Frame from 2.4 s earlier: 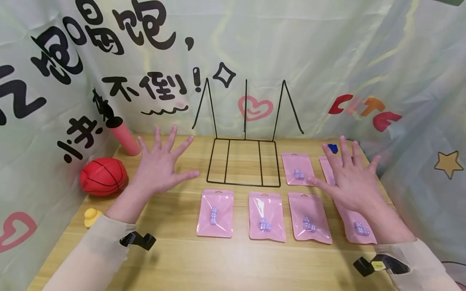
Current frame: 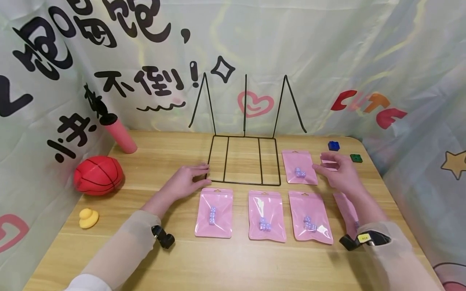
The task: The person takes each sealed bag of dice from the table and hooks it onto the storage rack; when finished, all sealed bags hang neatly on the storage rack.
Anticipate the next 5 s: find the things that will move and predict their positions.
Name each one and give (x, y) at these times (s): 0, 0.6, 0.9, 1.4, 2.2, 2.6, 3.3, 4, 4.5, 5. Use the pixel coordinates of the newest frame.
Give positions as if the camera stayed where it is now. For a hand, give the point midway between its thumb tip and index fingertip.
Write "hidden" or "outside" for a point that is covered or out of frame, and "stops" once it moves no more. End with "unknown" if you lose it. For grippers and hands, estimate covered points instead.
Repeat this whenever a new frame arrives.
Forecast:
pink sealed bag of dice: (299, 167) (299, 167) (299, 167) (298, 168) (300, 166) (304, 161) (305, 159) (303, 159) (305, 153) (302, 147)

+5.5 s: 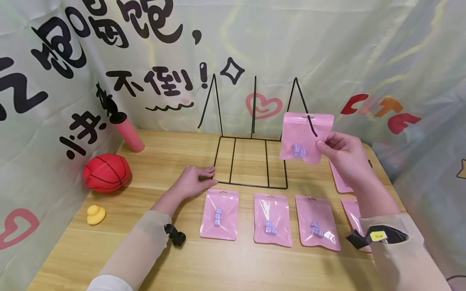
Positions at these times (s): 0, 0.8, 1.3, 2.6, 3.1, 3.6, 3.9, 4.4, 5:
pink sealed bag of dice: (306, 137) (299, 117) (296, 112) (297, 107) stops
pink sealed bag of dice: (340, 179) (340, 179) (340, 179) (340, 179) (340, 179) (348, 174) (348, 172) (347, 170) (348, 163)
right hand: (321, 144) (315, 121) (312, 115) (360, 153) (368, 171) (369, 176) (368, 176) (369, 173) (365, 168)

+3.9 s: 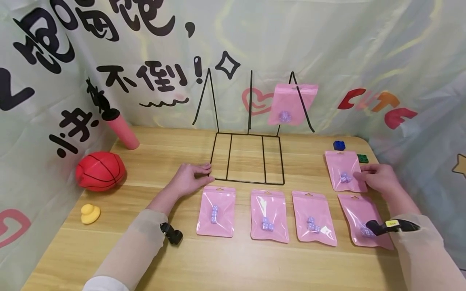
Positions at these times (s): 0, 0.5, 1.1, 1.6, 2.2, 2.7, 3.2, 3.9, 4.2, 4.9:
pink sealed bag of dice: (346, 171) (346, 169) (344, 162) (344, 162) (333, 165) (318, 159) (311, 153) (304, 143) (302, 137) (299, 127)
right hand: (365, 172) (366, 169) (363, 164) (360, 166) (349, 171) (333, 165) (326, 158) (320, 149) (317, 143) (315, 133)

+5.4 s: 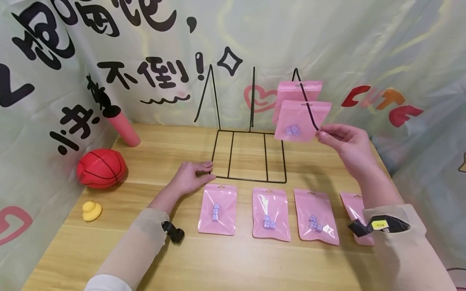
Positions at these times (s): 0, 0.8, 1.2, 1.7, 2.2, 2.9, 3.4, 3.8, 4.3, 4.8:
pink sealed bag of dice: (355, 213) (355, 213) (355, 213) (355, 213) (363, 218) (363, 211) (363, 193) (352, 186) (329, 181) (305, 174)
right hand: (324, 133) (359, 176) (375, 194) (389, 209) (387, 214) (386, 208) (383, 194) (373, 186) (351, 180) (327, 171)

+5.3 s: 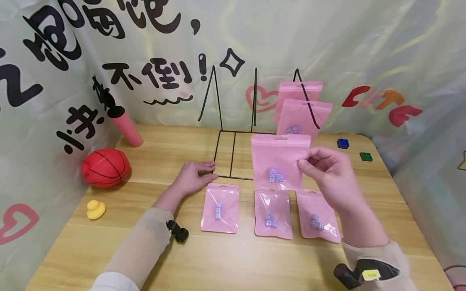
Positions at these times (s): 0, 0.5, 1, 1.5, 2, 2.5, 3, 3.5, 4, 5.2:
pink sealed bag of dice: (280, 162) (257, 152) (255, 143) (256, 124) (255, 110) (255, 106) stops
right hand: (303, 163) (282, 154) (276, 144) (274, 127) (273, 114) (274, 113) (283, 134) (304, 151) (323, 175) (337, 211)

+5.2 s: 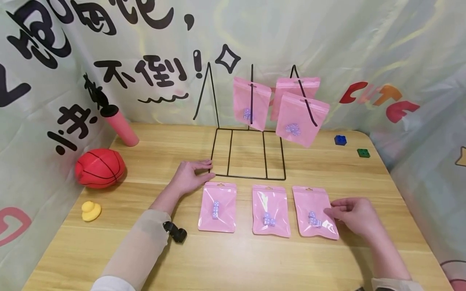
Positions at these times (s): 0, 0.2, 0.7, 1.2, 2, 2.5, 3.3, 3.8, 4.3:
pink sealed bag of dice: (315, 213) (315, 212) (314, 209) (312, 194) (297, 168) (282, 160) (252, 145) (250, 136) (250, 128)
right hand: (334, 209) (333, 208) (334, 207) (334, 196) (316, 171) (300, 163) (276, 149) (273, 140) (272, 129)

